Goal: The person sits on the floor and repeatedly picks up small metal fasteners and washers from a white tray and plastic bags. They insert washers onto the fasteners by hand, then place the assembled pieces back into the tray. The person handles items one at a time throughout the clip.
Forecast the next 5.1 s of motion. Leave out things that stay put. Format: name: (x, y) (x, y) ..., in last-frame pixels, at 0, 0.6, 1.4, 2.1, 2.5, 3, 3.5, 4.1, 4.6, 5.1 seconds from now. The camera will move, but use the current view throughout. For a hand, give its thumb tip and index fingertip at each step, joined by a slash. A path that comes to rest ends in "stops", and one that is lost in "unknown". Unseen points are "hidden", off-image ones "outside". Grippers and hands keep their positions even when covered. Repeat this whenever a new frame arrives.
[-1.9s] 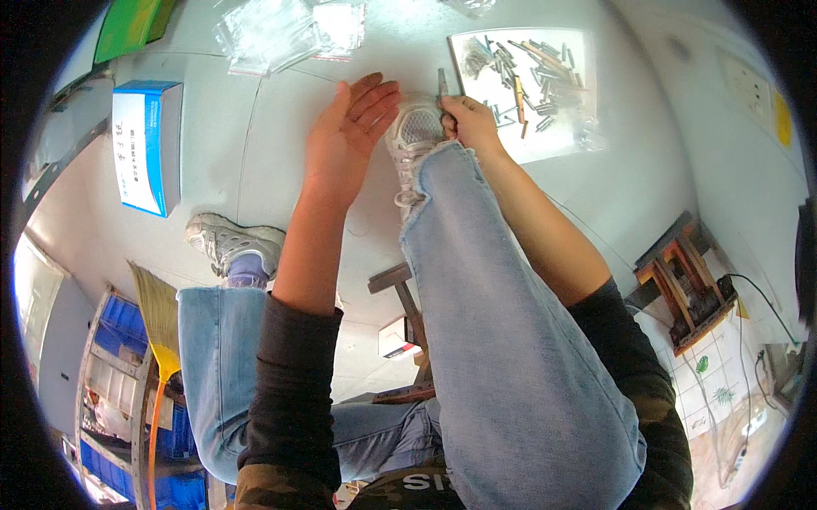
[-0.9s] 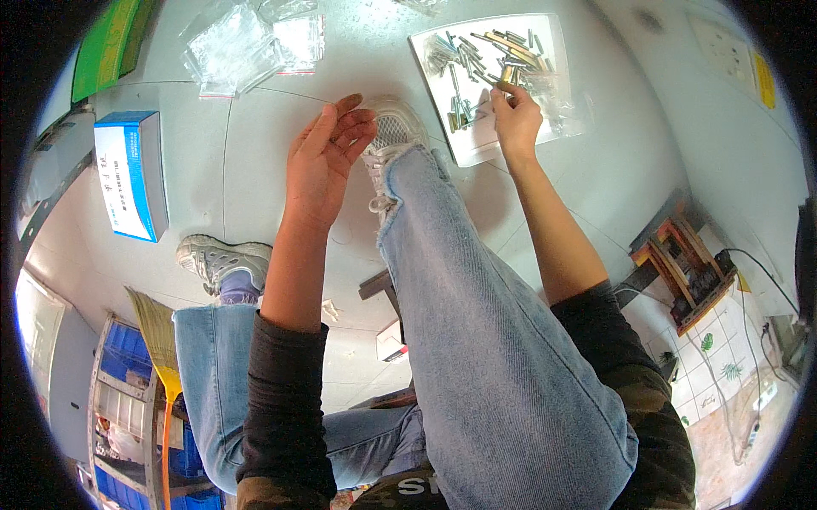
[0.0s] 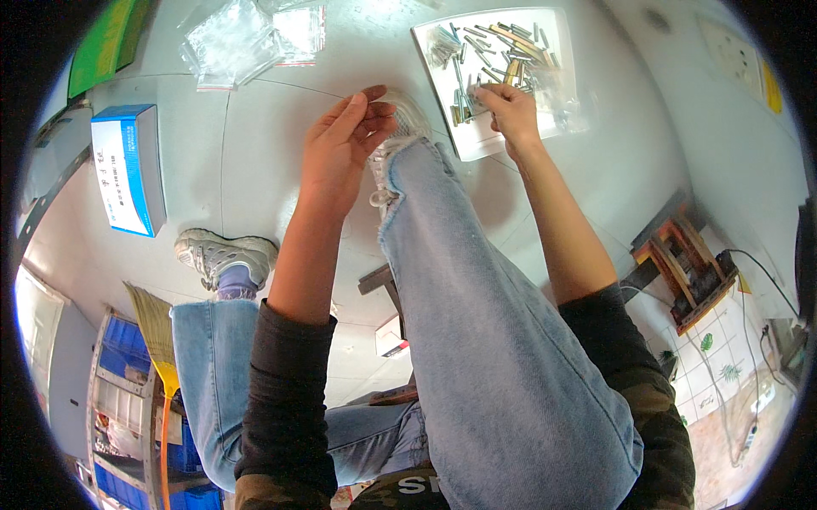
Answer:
silver threaded sleeve post: hidden hidden hidden (469, 87) (450, 119) (456, 100) (455, 88) (455, 89) (464, 93) (402, 83)
left hand: (357, 94)/(382, 93) (356, 100)/(381, 97) (357, 100)/(380, 97) (370, 99)/(388, 98) (444, 107)/(440, 101) (444, 99)/(453, 93) (448, 82)/(450, 82) (446, 87)/(447, 82) (452, 94)/(455, 82) (407, 83)/(409, 78)
right hand: (476, 90)/(478, 93) (477, 78)/(482, 78) (470, 75)/(476, 75) (466, 85)/(468, 84) (449, 125)/(444, 124) (480, 100)/(475, 120) (488, 92)/(476, 116) (483, 93)/(472, 113) (487, 89)/(471, 113) (485, 101)/(483, 104)

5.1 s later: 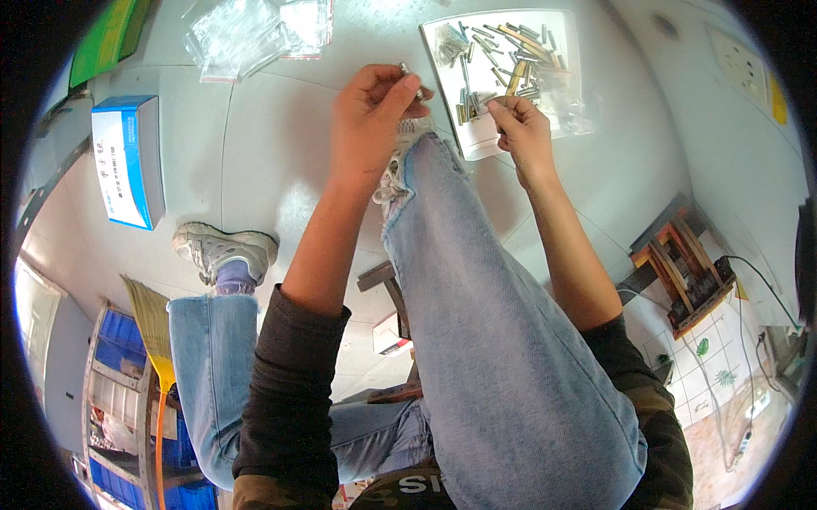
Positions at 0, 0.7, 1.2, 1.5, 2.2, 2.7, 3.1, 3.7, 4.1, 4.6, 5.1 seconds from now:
silver threaded sleeve post: (411, 80) (425, 86) (409, 81) (406, 81) (441, 102) (444, 111) (444, 119) (441, 122) (444, 129) stops
long silver screw: hidden (462, 31) (470, 33) (475, 31) (483, 98) (484, 109) (474, 119) (479, 126) (473, 134) (482, 136) (480, 134)
left hand: (416, 80)/(418, 76) (420, 93)/(421, 87) (407, 88)/(408, 83) (403, 88)/(405, 83) (434, 106)/(437, 98) (438, 117)/(438, 109) (441, 122)/(441, 112) (436, 124)/(438, 115) (441, 133)/(441, 123) (449, 133)/(449, 126) (450, 133)/(449, 124)
right hand: (492, 101)/(489, 104) (462, 29)/(472, 29) (471, 36)/(484, 32) (473, 37)/(486, 37) (474, 105)/(476, 93) (478, 113)/(484, 105) (481, 118)/(490, 118) (489, 123)/(497, 132) (481, 134)/(489, 134) (485, 138)/(492, 140) (492, 131)/(495, 134)

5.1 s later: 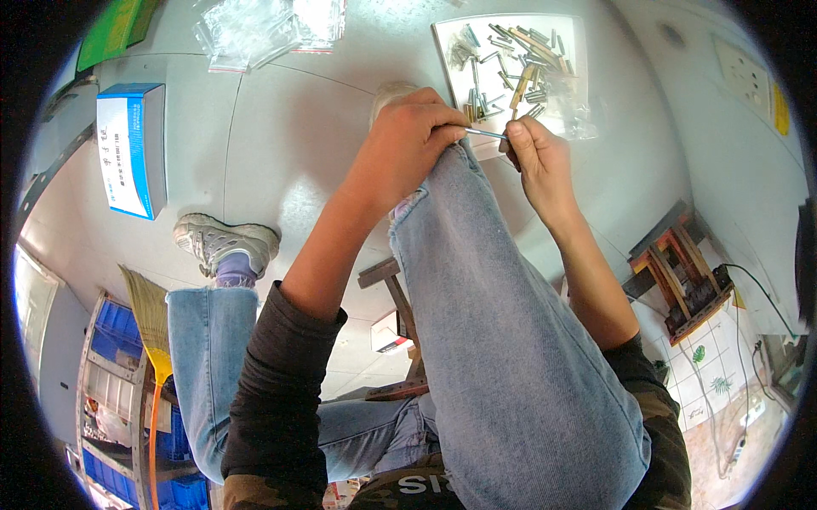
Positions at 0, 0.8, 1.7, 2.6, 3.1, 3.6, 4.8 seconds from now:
silver threaded sleeve post: (457, 127) (444, 117) (475, 61) (442, 62) (439, 72) (433, 73) (472, 69)
long silver screw: (489, 134) (481, 123) (473, 106) (467, 94) (456, 116) (459, 113) (481, 114)
silver threaded sleeve post: hidden (501, 66) (491, 63) (451, 61) (451, 69) (447, 72) (489, 71)
left hand: (460, 132)/(459, 123) (452, 125)/(453, 112) (473, 86)/(477, 72) (459, 64)/(463, 70) (454, 76)/(461, 74) (448, 75)/(453, 81) (498, 83)/(482, 74)
right hand: (500, 131)/(503, 135) (479, 89)/(489, 94) (494, 78)/(488, 79) (488, 99)/(482, 110) (491, 99)/(482, 115) (491, 96)/(483, 117) (501, 120)/(499, 128)

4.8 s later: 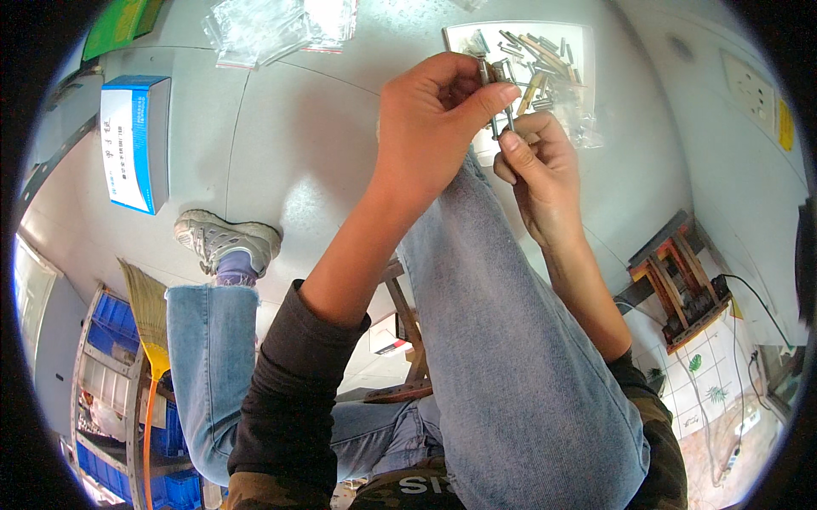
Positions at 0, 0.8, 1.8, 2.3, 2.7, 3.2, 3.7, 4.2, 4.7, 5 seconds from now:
silver threaded sleeve post: (485, 76) (461, 73) (458, 78) (458, 80) (449, 75) (431, 83) (427, 81) (429, 79) (431, 73) (426, 77)
long silver screw: (493, 122) (481, 116) (479, 121) (477, 122) (470, 116) (450, 119) (450, 117) (442, 110) (454, 104) (453, 104)
silver threaded sleeve post: (502, 79) (482, 75) (476, 80) (475, 83) (466, 79) (445, 83) (441, 80) (441, 74) (449, 66) (442, 70)
shorter silver screw: (509, 119) (509, 108) (501, 112) (499, 116) (505, 112) (506, 57) hidden hidden hidden hidden
long bluish silver screw: hidden hidden hidden hidden hidden hidden (488, 38) (483, 93) (494, 87) (486, 97)
left hand: (511, 91)/(495, 82) (479, 73)/(485, 72) (478, 79)/(479, 81) (478, 80)/(479, 84) (464, 75)/(469, 84) (442, 79)/(450, 91) (435, 75)/(445, 89) (423, 65)/(441, 77) (428, 60)/(447, 69) (429, 63)/(448, 68)
right hand: (511, 129)/(509, 136) (527, 111)/(503, 124) (519, 105)/(500, 118) (506, 108)/(499, 122) (516, 108)/(508, 120) (501, 60)/(507, 59) (492, 38)/(501, 37) (492, 103)/(500, 93) (501, 99)/(510, 92) (493, 107)/(502, 104)

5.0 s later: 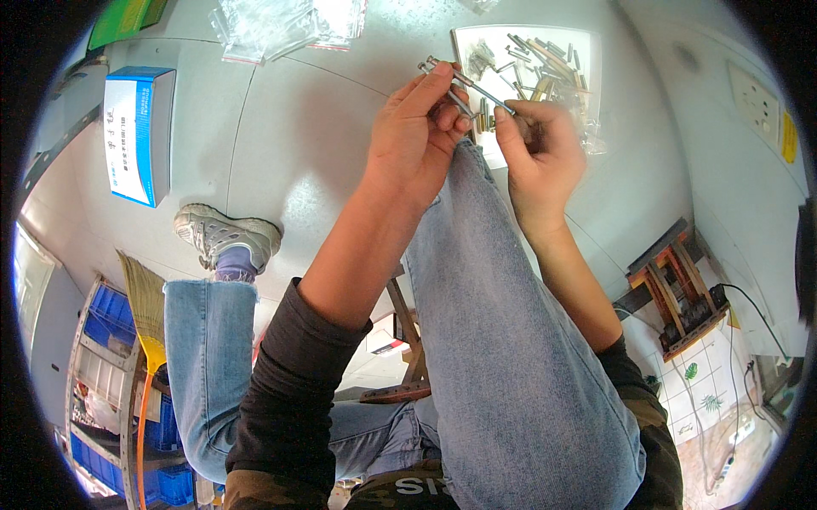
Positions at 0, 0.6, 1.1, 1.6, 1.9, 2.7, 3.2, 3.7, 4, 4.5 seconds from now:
silver threaded sleeve post: (434, 78) (436, 74) (443, 73) (445, 76) (443, 77) (444, 79) (449, 81) (450, 88) (350, 44) outside
long silver screw: (461, 106) (462, 115) (466, 117) (466, 121) (464, 123) (464, 124) (468, 127) (466, 125) hidden hidden
silver threaded sleeve post: (451, 71) (454, 71) (462, 73) (463, 77) (460, 80) (462, 80) (464, 83) (463, 86) hidden hidden
long bluish silver screw: (494, 101) (480, 97) (483, 101) (485, 109) (479, 105) (483, 115) (484, 113) (481, 112) hidden hidden
left hand: (438, 64)/(457, 70) (449, 69)/(462, 72) (461, 73)/(468, 79) (463, 77)/(469, 84) (462, 78)/(467, 85) (464, 81)/(469, 86) (468, 82)/(473, 88) (465, 87)/(465, 107) (363, 24)/(378, 47) outside
right hand: (501, 111)/(510, 108) (506, 99)/(495, 126) (499, 103)/(486, 127) (493, 106)/(486, 126) (488, 112)/(482, 129) (492, 106)/(483, 130) (489, 109)/(482, 129) (489, 109)/(485, 129) (414, 51)/(424, 73) outside

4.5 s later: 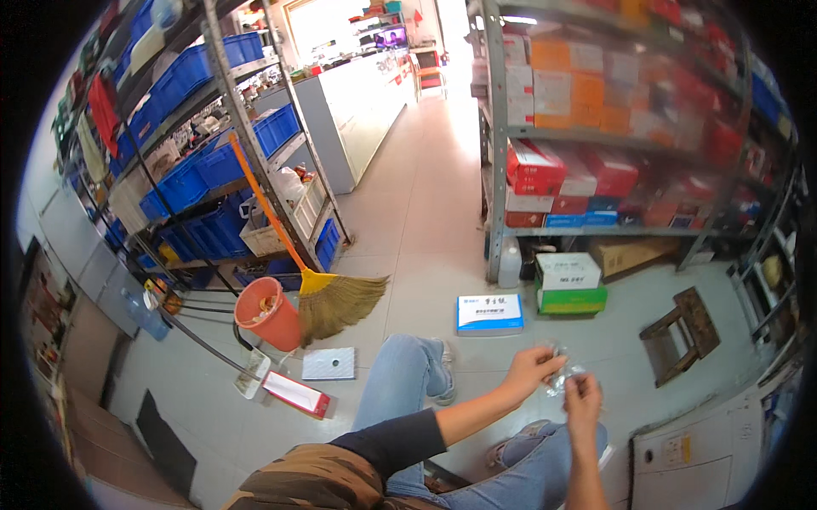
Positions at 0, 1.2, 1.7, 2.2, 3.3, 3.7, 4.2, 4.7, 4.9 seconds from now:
silver threaded sleeve post: (557, 360) (471, 428) (475, 417) (483, 413) (524, 395) (512, 416) (510, 427) stops
long silver screw: hidden hidden (470, 441) (475, 433) (536, 407) (527, 426) (525, 434) stops
silver threaded sleeve post: hidden hidden (481, 418) (488, 416) (530, 394) (517, 416) (517, 424) stops
long bluish silver screw: hidden hidden hidden (484, 433) (541, 406) (532, 425) (533, 430) stops
left hand: (564, 361)/(556, 372) (478, 425)/(481, 429) (481, 417)/(486, 418) (489, 414)/(494, 420) (531, 393)/(533, 395) (514, 415)/(519, 414) (510, 422)/(514, 424) (511, 426)/(513, 433) (511, 425)/(512, 431)
right hand: (569, 379)/(567, 383) (488, 441)/(483, 448) (491, 435)/(482, 448) (492, 431)/(481, 442) (538, 408)/(537, 408) (530, 429)/(532, 428) (534, 438)/(535, 437) stops

